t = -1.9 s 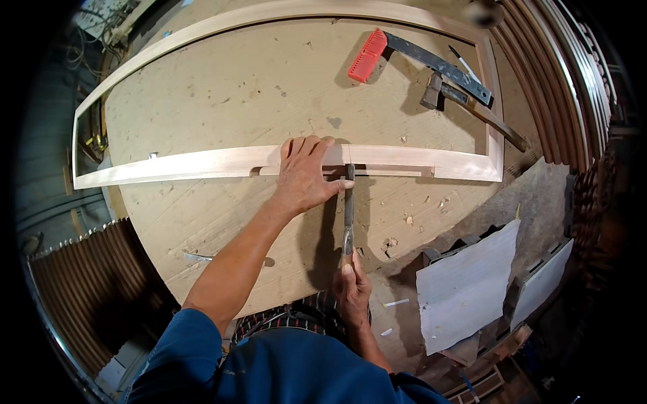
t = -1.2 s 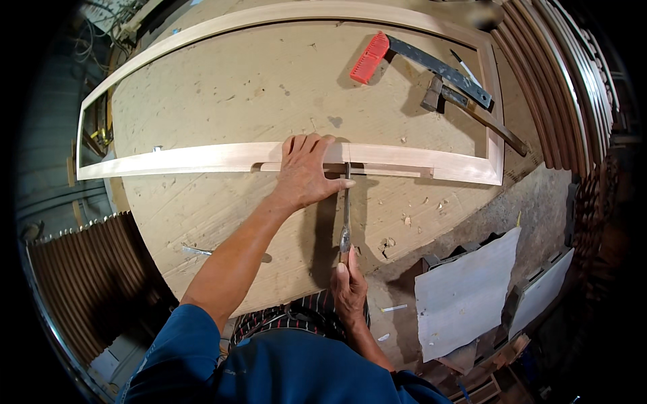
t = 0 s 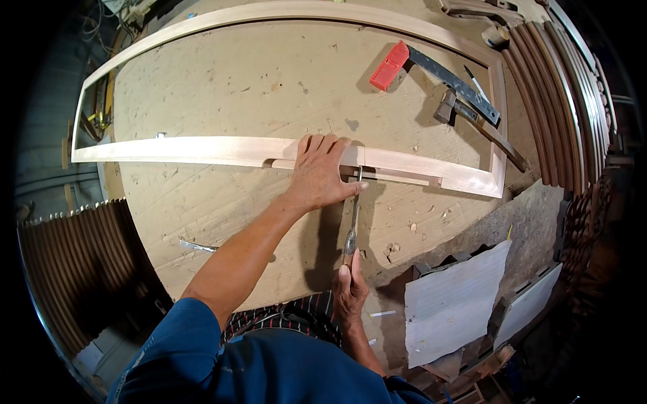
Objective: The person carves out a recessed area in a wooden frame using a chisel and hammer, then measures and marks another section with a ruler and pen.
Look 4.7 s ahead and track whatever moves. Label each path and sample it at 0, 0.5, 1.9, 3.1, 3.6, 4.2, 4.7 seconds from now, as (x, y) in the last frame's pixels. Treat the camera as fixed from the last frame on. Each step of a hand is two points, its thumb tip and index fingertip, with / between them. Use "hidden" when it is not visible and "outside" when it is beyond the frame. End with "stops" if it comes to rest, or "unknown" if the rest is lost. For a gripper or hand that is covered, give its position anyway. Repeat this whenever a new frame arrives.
long flat chisel with brown wooden handle: (351, 242) (350, 242) (411, 242) (440, 178) stops
left hand: (357, 187)/(347, 143) (359, 185)/(348, 142) (361, 177)/(346, 142) (349, 174)/(337, 141) (346, 168)/(336, 138) (348, 167)/(336, 140) (359, 170)/(338, 140)
right hand: (344, 269)/(353, 250) (344, 268)/(354, 249) (397, 266)/(405, 251) (460, 192)/(452, 175) stops

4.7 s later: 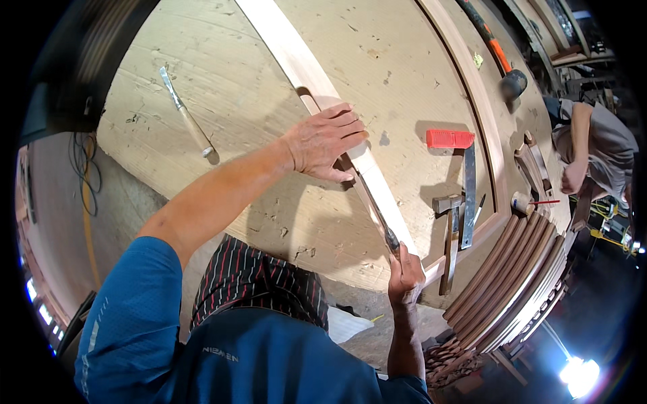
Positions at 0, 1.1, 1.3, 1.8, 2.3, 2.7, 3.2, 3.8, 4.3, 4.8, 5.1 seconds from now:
long flat chisel with brown wooden handle: (391, 239) (392, 238) (392, 238) (391, 238) (391, 240) (393, 238) (395, 237) (402, 252) (413, 220) (415, 227) (420, 230)
right hand: (393, 258)/(402, 243) (394, 259)/(403, 242) (394, 258)/(403, 241) (394, 257)/(402, 239) (393, 260)/(401, 244) (395, 259)/(403, 241) (398, 257)/(406, 239) (418, 292)/(422, 277) (404, 225)/(412, 210) (379, 200)/(378, 186) (382, 199)/(380, 184)

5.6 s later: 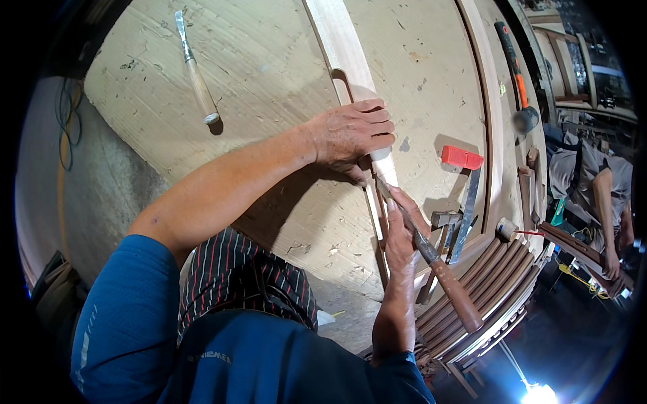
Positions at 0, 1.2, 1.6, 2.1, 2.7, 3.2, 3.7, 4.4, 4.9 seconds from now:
long flat chisel with brown wooden handle: (426, 248) (419, 227) (422, 237) (425, 225) (416, 292) (390, 292) (409, 265) (426, 168) (426, 176)
left hand: (361, 176)/(385, 144) (355, 176)/(385, 146) (358, 177)/(383, 146) (360, 175)/(385, 143) (359, 158)/(385, 139) (346, 240)/(367, 219) (296, 151)/(304, 117) (175, 212)/(173, 207) (221, 217)/(224, 208)
right hand: (391, 206)/(394, 191) (386, 193)/(385, 179) (388, 198)/(388, 182) (384, 191)/(383, 179) (383, 258)/(378, 248) (363, 297)/(358, 293) (385, 277)/(397, 270) (405, 190)/(415, 179) (325, 274)/(307, 265)

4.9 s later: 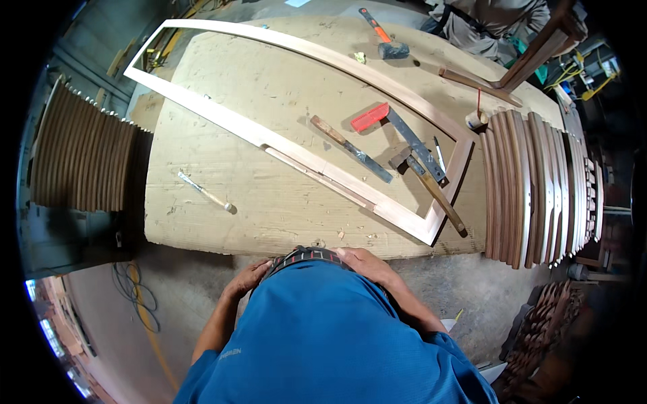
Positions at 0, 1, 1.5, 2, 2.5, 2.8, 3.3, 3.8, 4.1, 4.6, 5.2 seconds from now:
blue tape measure: hidden hidden hidden (336, 247) (366, 267) (378, 256) (386, 180) stops
left hand: (270, 265)/(273, 264) (295, 278)/(298, 275) (319, 279)/(321, 272) (326, 231)/(342, 229) (355, 246)/(361, 255) (369, 241)/(372, 247) (357, 234)/(354, 239) (358, 224)/(356, 226) (357, 222)/(354, 223) (359, 218)/(359, 217) (360, 217)/(357, 218)
right hand: (339, 251)/(334, 258) (310, 289)/(315, 283) (336, 287)/(332, 284) (343, 254)/(334, 228) (372, 260)/(366, 257) (373, 246)/(377, 246) (374, 182)/(377, 185) (371, 188)/(375, 189) stops

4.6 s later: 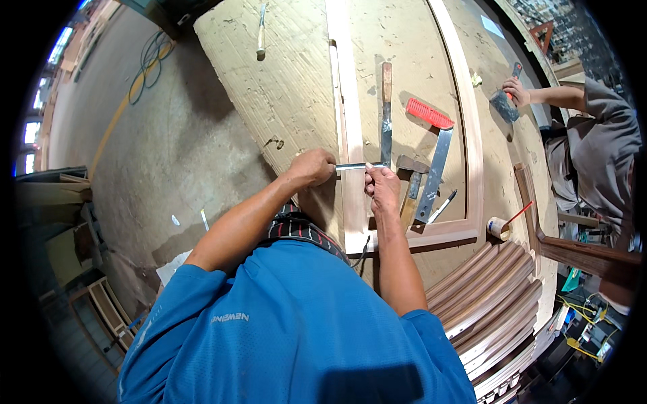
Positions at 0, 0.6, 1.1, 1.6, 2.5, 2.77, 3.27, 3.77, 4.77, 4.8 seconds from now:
blue tape measure: (379, 174) (380, 173) (380, 173) (380, 173) (379, 174) (379, 174) (385, 168) (356, 211) (345, 218) (345, 216)
left hand: (331, 169)/(333, 170) (332, 169)/(331, 169) (332, 169)/(332, 170) (332, 169)/(331, 168) (332, 169)/(331, 170) (331, 171)/(330, 171) (342, 175)/(342, 179) (331, 115)/(331, 121) (329, 93)/(337, 91) (329, 91)/(336, 90)
right hand: (368, 164)/(370, 171) (368, 163)/(370, 171) (368, 163)/(370, 171) (368, 164)/(370, 172) (368, 165)/(369, 172) (366, 167)/(367, 174) (376, 159)/(375, 164) (359, 193)/(359, 191) (354, 216)/(356, 215) (354, 215)/(356, 214)

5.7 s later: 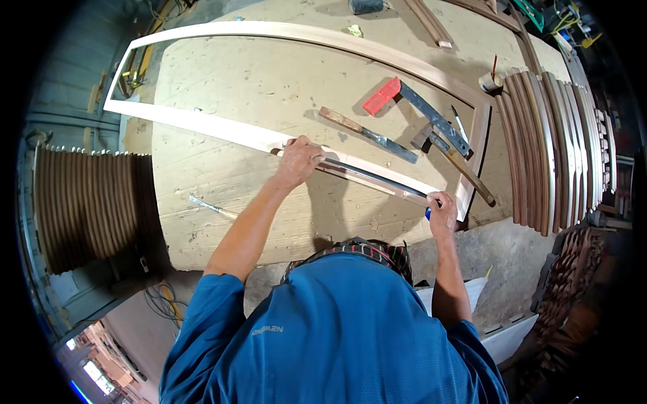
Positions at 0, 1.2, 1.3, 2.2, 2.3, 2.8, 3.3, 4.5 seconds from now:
blue tape measure: (430, 212) (445, 219) (445, 219) (444, 220) (444, 220) (443, 221) (443, 220) hidden
left hand: (318, 161)/(321, 157) (317, 160)/(318, 159) (317, 160)/(318, 159) (316, 159)/(316, 158) (315, 160)/(315, 159) (315, 158)/(315, 157) (315, 158)/(314, 158) (364, 233)/(368, 237)
right hand: (431, 200)/(431, 198) (447, 206)/(448, 205) (447, 206)/(448, 205) (447, 207)/(447, 206) (446, 206)/(446, 205) (443, 207)/(445, 207) (442, 207)/(444, 207) (419, 123)/(428, 104)

